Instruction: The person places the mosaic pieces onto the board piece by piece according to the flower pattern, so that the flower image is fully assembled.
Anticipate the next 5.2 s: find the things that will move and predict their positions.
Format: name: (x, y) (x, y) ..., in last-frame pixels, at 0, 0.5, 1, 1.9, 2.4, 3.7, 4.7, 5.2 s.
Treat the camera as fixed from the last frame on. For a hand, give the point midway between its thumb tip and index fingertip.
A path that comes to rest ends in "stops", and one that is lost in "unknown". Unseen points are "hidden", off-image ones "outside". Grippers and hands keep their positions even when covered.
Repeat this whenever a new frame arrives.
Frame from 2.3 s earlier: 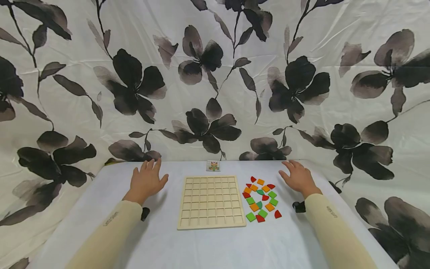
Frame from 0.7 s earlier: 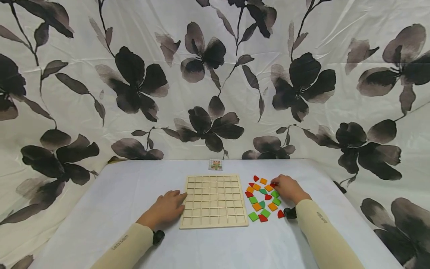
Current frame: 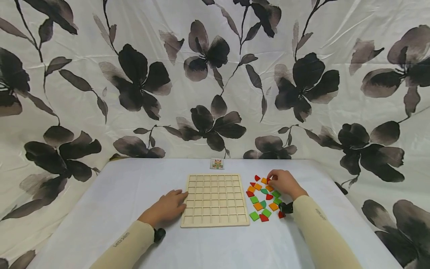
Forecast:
red quarter-circle tile: (270, 179) (249, 178) (228, 179) (208, 181) stops
red quarter-circle tile: (257, 178) (257, 178) (257, 178) (257, 178) (257, 178) hidden (257, 179) (241, 177)
right hand: (261, 180) (242, 178) (222, 177) (202, 179) (200, 182) (235, 173) (250, 178) (235, 175)

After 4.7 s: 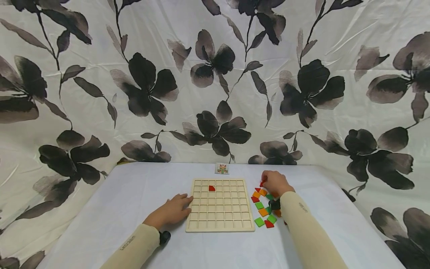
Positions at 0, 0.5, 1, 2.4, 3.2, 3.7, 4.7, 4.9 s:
red quarter-circle tile: (262, 184) (246, 182) (231, 185) (227, 189) stops
red triangle tile: (258, 190) (258, 190) (258, 190) (258, 190) (258, 190) (257, 189) (240, 184) (237, 183)
right hand: (255, 183) (240, 180) (225, 182) (225, 182) (249, 188) (249, 189) (234, 185) (228, 185)

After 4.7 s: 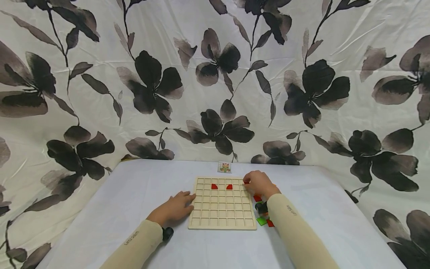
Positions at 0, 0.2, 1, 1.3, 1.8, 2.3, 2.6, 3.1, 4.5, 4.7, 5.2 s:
red triangle tile: (242, 183) (240, 182) (223, 185) stops
orange square tile: (259, 194) (259, 194) (259, 194) (259, 194) (259, 194) (259, 194) (259, 194) (259, 194) (243, 190) (238, 190) (225, 193)
right hand: (237, 183) (231, 183) (215, 186) (213, 186) (214, 185) (221, 183) (232, 182) (248, 189) (235, 190) (230, 190) (218, 192)

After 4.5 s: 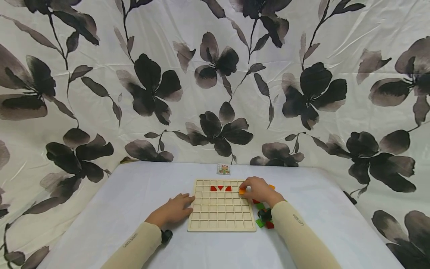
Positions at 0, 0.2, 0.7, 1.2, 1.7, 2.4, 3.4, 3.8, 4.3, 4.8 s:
orange square tile: (242, 192) (237, 191) (224, 195) stops
orange square tile: (264, 194) (264, 194) (264, 194) (264, 194) (264, 194) (264, 194) (264, 194) (263, 193) (251, 191) (239, 192)
right hand: (234, 192) (229, 191) (217, 194) (214, 195) (214, 195) (236, 189) (256, 194) (254, 194) (243, 190) (230, 191)

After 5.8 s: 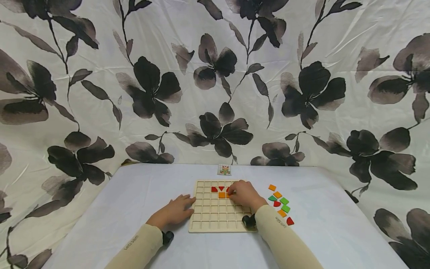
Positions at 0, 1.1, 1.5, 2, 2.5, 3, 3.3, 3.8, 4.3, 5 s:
orange square tile: (272, 188) (272, 188) (272, 188) (272, 188) (269, 188) (250, 187) (238, 189) (221, 193) (214, 196) (214, 196)
right hand: (223, 195) (246, 188) (255, 186) (262, 186) (260, 188) (242, 188) (230, 189) (214, 193) (207, 196) (208, 196)

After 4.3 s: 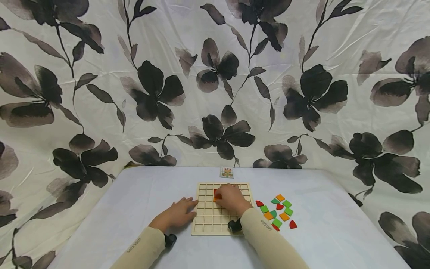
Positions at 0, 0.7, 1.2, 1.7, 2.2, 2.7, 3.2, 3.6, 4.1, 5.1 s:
orange square tile: (280, 198) (280, 198) (280, 198) (280, 198) (280, 198) (280, 198) (279, 197) (277, 195) (257, 196) (226, 206)
right hand: (209, 198) (210, 198) (211, 197) (234, 193) (261, 192) (271, 197) (272, 198) (268, 196) (248, 196) (219, 205)

